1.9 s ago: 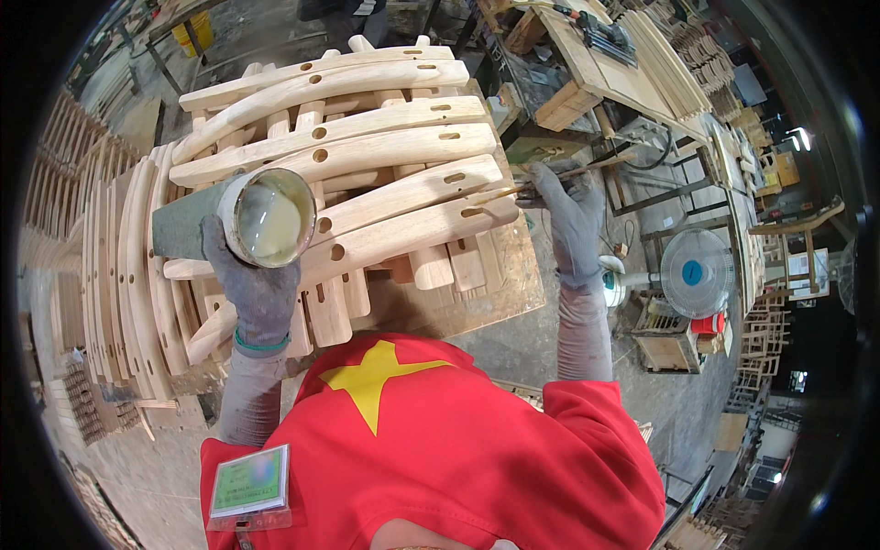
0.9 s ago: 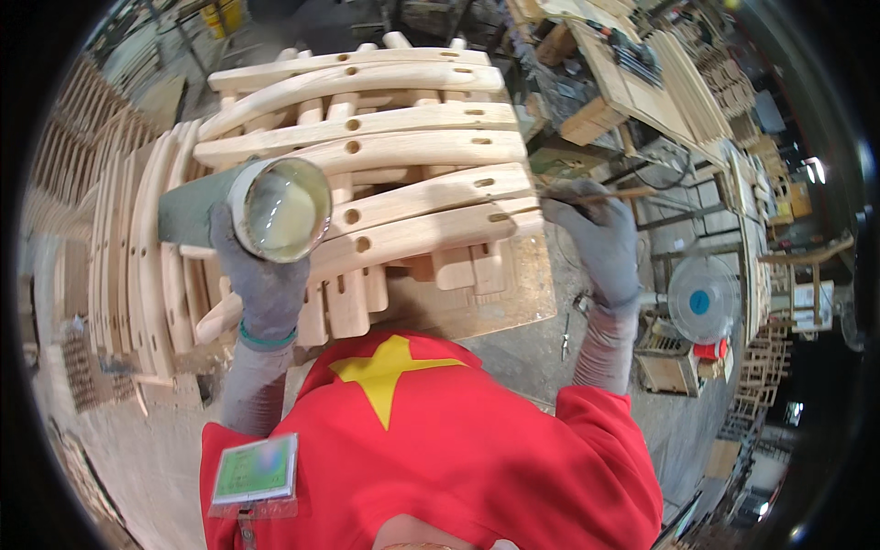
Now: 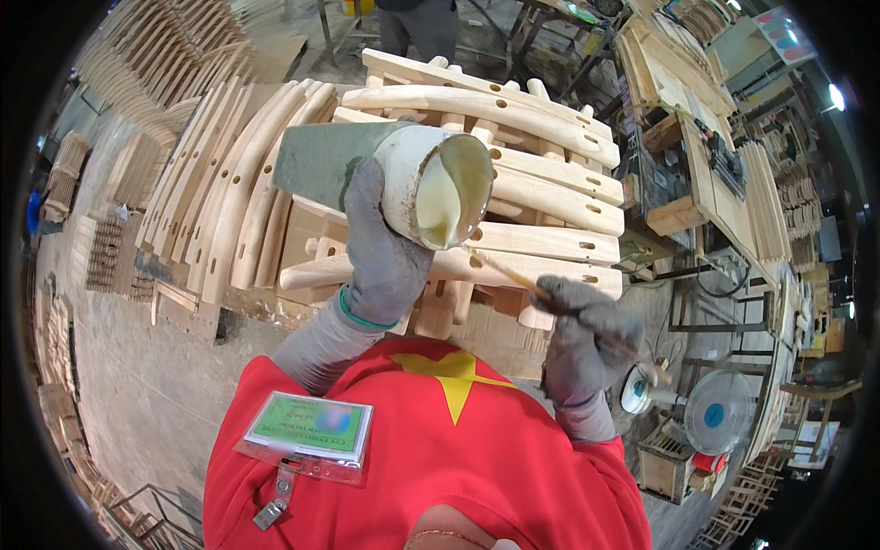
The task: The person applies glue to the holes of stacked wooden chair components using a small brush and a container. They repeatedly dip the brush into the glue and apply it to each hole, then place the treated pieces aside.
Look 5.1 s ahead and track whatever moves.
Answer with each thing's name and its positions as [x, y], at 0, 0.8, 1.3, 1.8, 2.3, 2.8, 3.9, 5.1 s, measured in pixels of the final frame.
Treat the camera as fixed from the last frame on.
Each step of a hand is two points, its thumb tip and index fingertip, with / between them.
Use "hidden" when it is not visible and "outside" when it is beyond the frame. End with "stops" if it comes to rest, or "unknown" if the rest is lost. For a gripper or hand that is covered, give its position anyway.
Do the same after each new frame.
white glue cup: [435, 187] [421, 191] [417, 191] [414, 191] [415, 192] [433, 195] [403, 187] [134, 315]
thin wooden glue brush: [567, 311] [549, 199] [525, 193] [566, 213] [536, 322] [571, 296] [550, 234] [515, 142]
flat grey-green scraper: [316, 162] [335, 166] [327, 171] [321, 170] [311, 208] [327, 181] [311, 173] [98, 365]
pair of curved wooden chair legs: [474, 250] [474, 250] [474, 250] [474, 250] [474, 250] [474, 250] [474, 250] [474, 151]
left hand: [375, 189]/[400, 140] [360, 173]/[400, 151] [359, 174]/[396, 151] [355, 176]/[395, 151] [347, 196]/[376, 151] [370, 187]/[405, 152] [388, 192]/[371, 151] [108, 342]/[108, 292]
right hand: [549, 326]/[572, 318] [515, 210]/[520, 202] [484, 209]/[500, 207] [532, 227]/[534, 215] [514, 323]/[527, 320] [555, 288]/[573, 272] [512, 250]/[519, 235] [506, 185]/[507, 152]

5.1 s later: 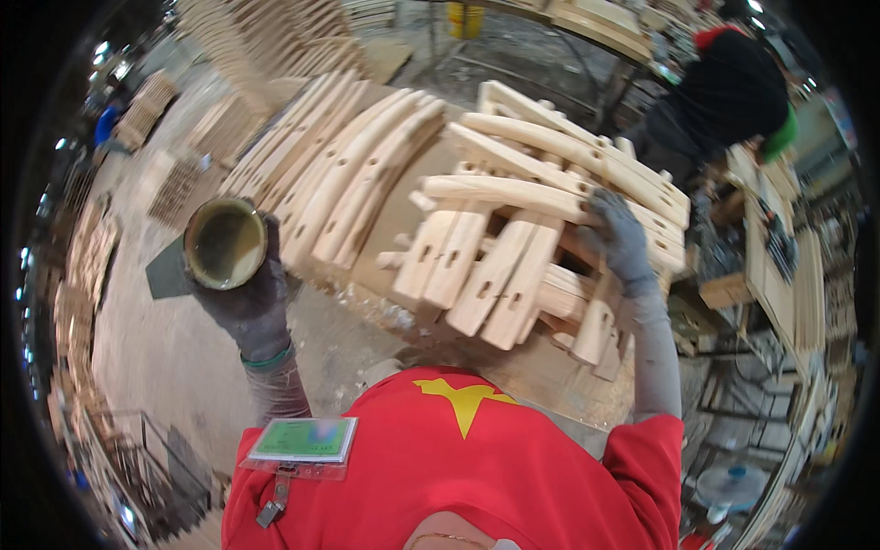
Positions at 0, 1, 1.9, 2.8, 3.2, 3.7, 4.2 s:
white glue cup: [225, 243] [130, 234] [164, 201] [144, 218] [174, 202] [181, 203] [150, 213]
thin wooden glue brush: [601, 192] [353, 134] [352, 154] hidden hidden [584, 222] hidden
flat grey-green scraper: [168, 272] [105, 246] [140, 207] [119, 232] [143, 216] [147, 213] [122, 225]
pair of curved wooden chair legs: [564, 192] [588, 199] stops
pair of curved wooden chair legs: hidden [346, 181] [353, 174] [307, 167] [449, 227] [542, 253] [559, 257]
left hand: [188, 257]/[205, 214] [148, 225]/[130, 217] [180, 199]/[157, 192] [159, 211]/[141, 204] [195, 202]/[173, 187] [203, 204]/[183, 183] [173, 210]/[141, 201]
right hand: [586, 229]/[593, 200] [338, 142]/[356, 128] [332, 167]/[354, 142] [281, 153]/[313, 119] [453, 257]/[445, 181] [550, 285]/[562, 234] [306, 205]/[319, 165]

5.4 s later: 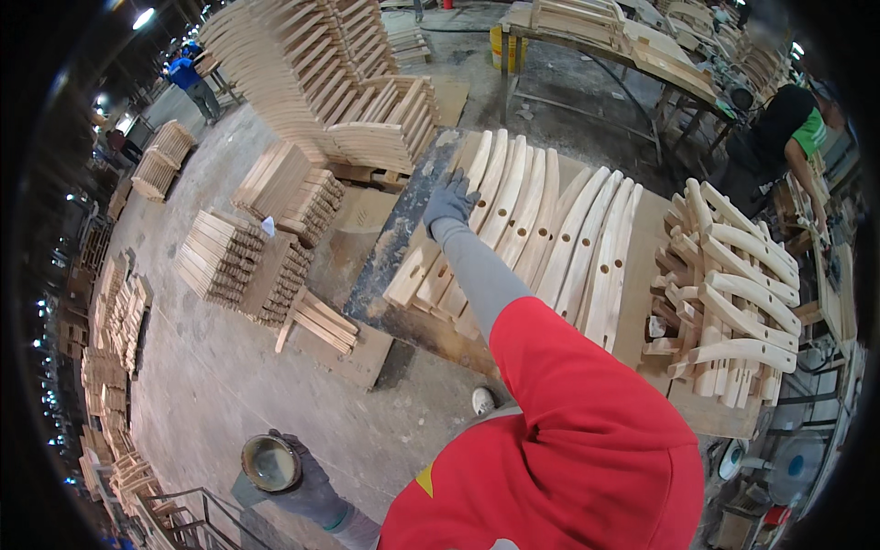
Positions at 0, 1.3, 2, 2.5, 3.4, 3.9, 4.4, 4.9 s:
white glue cup: [270, 463] [322, 337] [289, 355] [333, 338] [571, 320] [728, 362] [765, 323] [766, 316]
thin wooden glue brush: hidden hidden hidden hidden [774, 346] [764, 304] [757, 326] [769, 335]
flat grey-green scraper: [246, 491] [270, 350] [245, 376] [303, 372] [520, 336] [731, 383] [766, 320] [759, 299]
pair of curved wooden chair legs: hidden [581, 279] [570, 274] [555, 297] [753, 365] [752, 326] [749, 349] [758, 356]
left hand: [281, 453]/[253, 446] [357, 329]/[311, 313] [320, 353]/[279, 336] [374, 337]/[317, 311] [577, 321]/[573, 277] [731, 348]/[737, 330] [769, 330]/[764, 297] [773, 316]/[760, 286]
right hand: [437, 197]/[450, 170] [559, 280]/[592, 244] [553, 274]/[590, 250] [551, 322]/[561, 272] [747, 391]/[765, 347] [751, 350]/[755, 303] [746, 369]/[755, 326] [755, 378]/[764, 336]

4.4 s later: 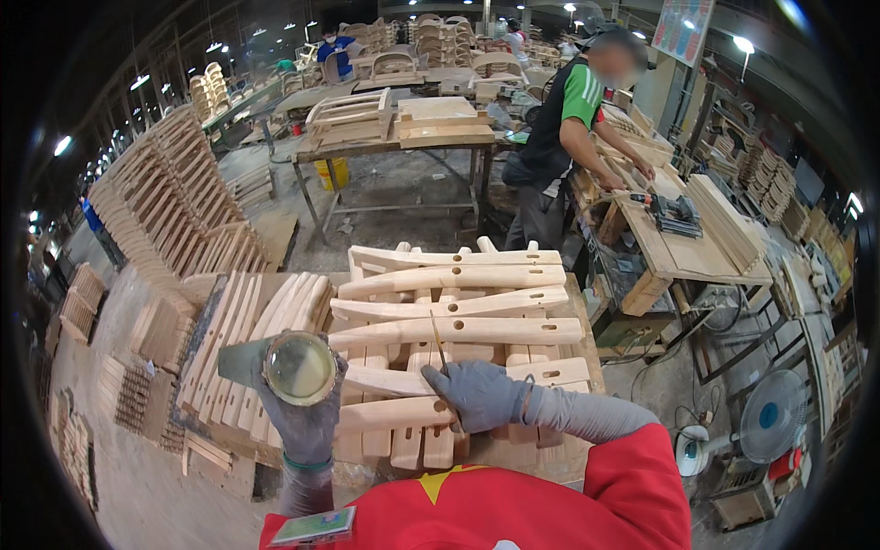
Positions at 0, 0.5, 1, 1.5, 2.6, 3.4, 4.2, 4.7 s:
white glue cup: [298, 367] [337, 358] [375, 355] [381, 354] [382, 355] [370, 361] [354, 353] [354, 355]
thin wooden glue brush: [444, 364] [463, 370] [449, 388] [440, 395] [439, 405] [429, 391] hidden hidden
flat grey-green scraper: [241, 363] [273, 346] [318, 339] [323, 338] [325, 340] [311, 348] [305, 341] [303, 343]
pair of curved wooden chair legs: [440, 395] [454, 400] [436, 403] [438, 424] [425, 419] [432, 407] [448, 397] [445, 394]
left hand: [330, 373]/[279, 341] [313, 356]/[322, 329] [366, 356]/[362, 329] [354, 348]/[367, 323] [359, 350]/[370, 330] [351, 357]/[363, 337] [389, 368]/[348, 329] [373, 365]/[349, 327]
right hand: [454, 418]/[434, 366] [470, 427]/[449, 373] [449, 438]/[431, 372] [446, 437]/[421, 375] [442, 438]/[422, 379] [433, 440]/[420, 379] [420, 443]/[412, 381] [419, 440]/[408, 379]

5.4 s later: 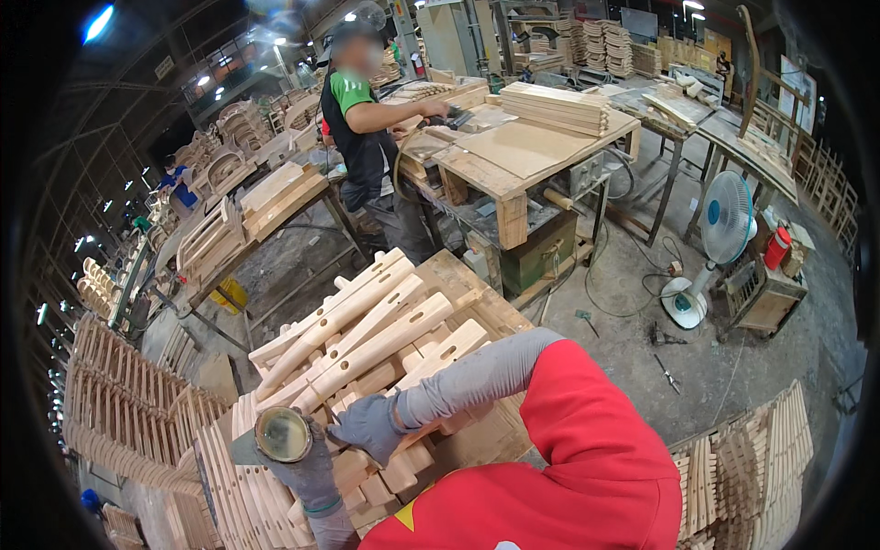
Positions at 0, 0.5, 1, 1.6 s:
left hand: [312, 426]/[265, 420] [296, 435]/[270, 420] [267, 442]/[273, 421] [272, 442]/[274, 422]

